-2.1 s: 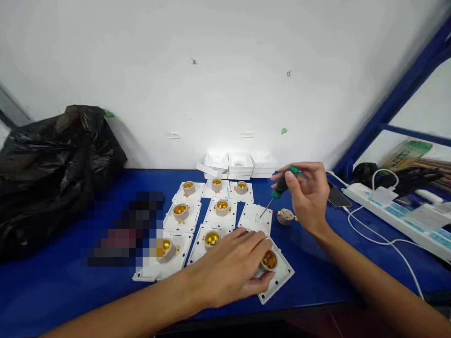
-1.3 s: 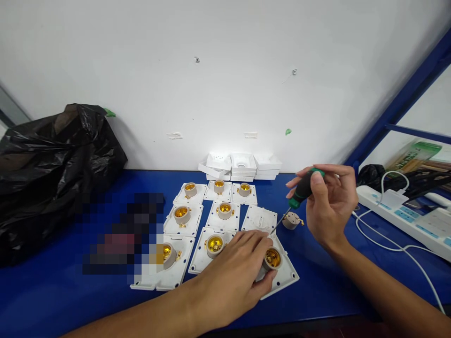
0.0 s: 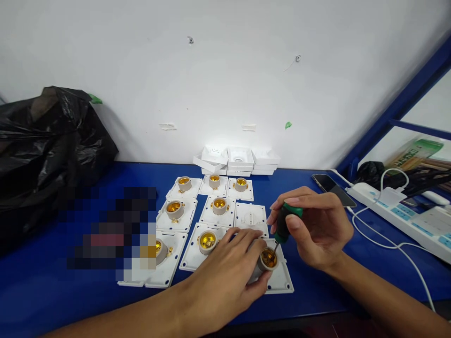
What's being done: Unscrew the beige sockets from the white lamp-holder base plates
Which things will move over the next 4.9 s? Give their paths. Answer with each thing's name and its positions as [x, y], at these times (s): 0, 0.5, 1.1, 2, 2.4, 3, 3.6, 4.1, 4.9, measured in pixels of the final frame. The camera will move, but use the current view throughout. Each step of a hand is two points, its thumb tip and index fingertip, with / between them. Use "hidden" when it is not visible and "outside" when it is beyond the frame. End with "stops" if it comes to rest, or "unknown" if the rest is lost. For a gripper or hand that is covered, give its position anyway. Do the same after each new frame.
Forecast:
green and black screwdriver: [283, 226] [293, 229] [289, 231] [285, 232] [283, 231] [286, 228] [273, 221] [278, 218] [282, 218]
right hand: [283, 221]/[290, 205] [308, 225]/[301, 217] [302, 227]/[293, 229] [315, 231]/[301, 227] [310, 232]/[297, 226] [298, 206]/[280, 217] [279, 225]/[258, 199] [272, 223]/[271, 189] [269, 226]/[276, 191]

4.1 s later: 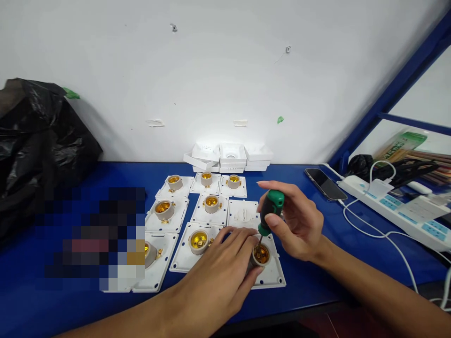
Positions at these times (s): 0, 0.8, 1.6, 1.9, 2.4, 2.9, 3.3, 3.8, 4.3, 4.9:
green and black screwdriver: [268, 215] [272, 215] [271, 212] [271, 212] [276, 213] [265, 221] [280, 225] [269, 225] [272, 225] [268, 218]
right hand: [263, 220]/[261, 185] [260, 223]/[265, 187] [254, 214]/[264, 190] [255, 212]/[264, 190] [257, 211]/[273, 193] [259, 244]/[250, 205] [286, 242]/[275, 225] [283, 238]/[269, 221] [297, 225]/[286, 219] [286, 215]/[271, 203]

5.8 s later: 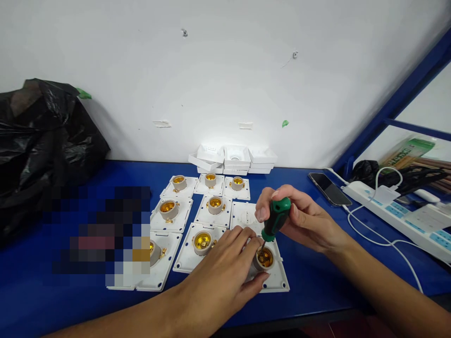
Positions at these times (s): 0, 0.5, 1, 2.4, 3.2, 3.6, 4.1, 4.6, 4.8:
green and black screwdriver: [275, 221] [273, 220] [279, 227] [276, 214] [274, 219] [278, 225] [277, 220] [290, 185] [293, 194]
right hand: [287, 210]/[273, 200] [290, 204]/[275, 201] [298, 216]/[279, 214] [287, 194]/[274, 189] [281, 211]/[274, 200] [294, 209]/[274, 209] [290, 202]/[272, 203] [302, 161]/[293, 158] [304, 169]/[293, 165]

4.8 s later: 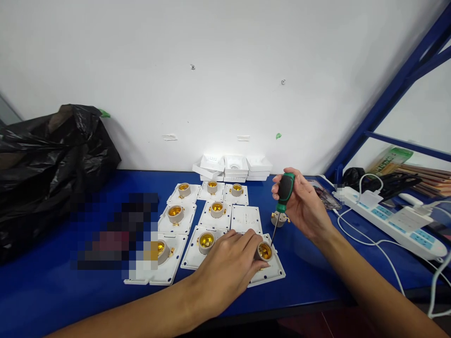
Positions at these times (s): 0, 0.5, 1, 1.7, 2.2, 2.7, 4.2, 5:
green and black screwdriver: [283, 197] [274, 212] [277, 218] [276, 219] [277, 217] [287, 172] [287, 179] [286, 179]
beige socket with brass insert: [264, 252] [263, 253] [263, 253] [264, 253] [265, 253] [262, 245] [284, 230] [279, 228]
left hand: [264, 264]/[260, 251] [264, 264]/[262, 252] [265, 265]/[262, 252] [265, 266]/[262, 254] [266, 266]/[262, 255] [265, 256]/[263, 244] [284, 235]/[283, 234] [252, 221]/[251, 216]
right hand: [291, 176]/[283, 173] [280, 200]/[275, 189] [274, 214]/[278, 199] [288, 207]/[276, 202] [287, 206]/[276, 197] [297, 156]/[288, 150] [288, 169]/[282, 161] [285, 171]/[282, 163]

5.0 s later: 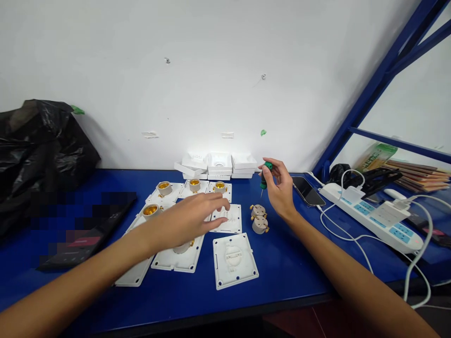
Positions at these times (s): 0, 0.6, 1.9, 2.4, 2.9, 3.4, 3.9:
green and black screwdriver: [265, 177] [263, 179] [263, 181] [264, 180] [267, 180] [230, 194] [216, 207]
beige socket with brass insert: [195, 208] [195, 207] [212, 207] [184, 262] [196, 246] [202, 246] [200, 253]
white square base plate: [194, 217] [195, 217] [208, 219] [185, 288] [194, 259] [202, 257] [201, 265]
white lamp-holder plate with beige socket: [180, 251] [180, 251] [180, 251] [181, 229] [189, 216] stops
left hand: [228, 220]/[229, 215] [207, 211]/[202, 208] [219, 206]/[211, 204] [198, 269]/[187, 269] [205, 251]/[199, 245] [208, 252]/[203, 243] [210, 263]/[201, 250]
right hand: [264, 168]/[261, 160] [261, 171]/[260, 163] [260, 171]/[261, 164] [261, 171]/[261, 165] [267, 168]/[269, 161] [234, 176]/[231, 170] [228, 199]/[229, 184]

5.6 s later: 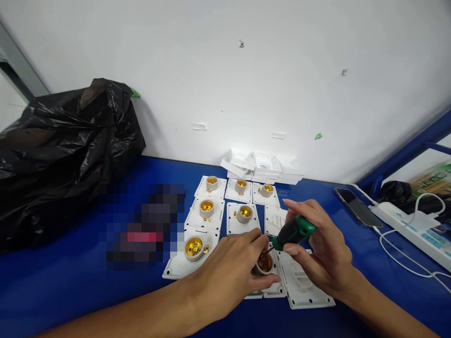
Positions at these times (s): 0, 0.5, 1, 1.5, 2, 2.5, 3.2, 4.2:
green and black screwdriver: [290, 234] [289, 237] [295, 237] [302, 235] [297, 234] [305, 235] [310, 241] [305, 240]
left hand: [275, 281]/[266, 258] [274, 276]/[269, 255] [275, 277]/[270, 251] [273, 280]/[270, 256] [267, 278]/[263, 254] [266, 281]/[264, 257] [271, 291]/[271, 254] [268, 287]/[274, 266]
right hand: [280, 249]/[286, 207] [286, 248]/[299, 219] [296, 250]/[300, 223] [317, 239]/[311, 225] [306, 228]/[296, 225] [315, 233]/[305, 224] [323, 243]/[308, 229] [316, 242]/[305, 226]

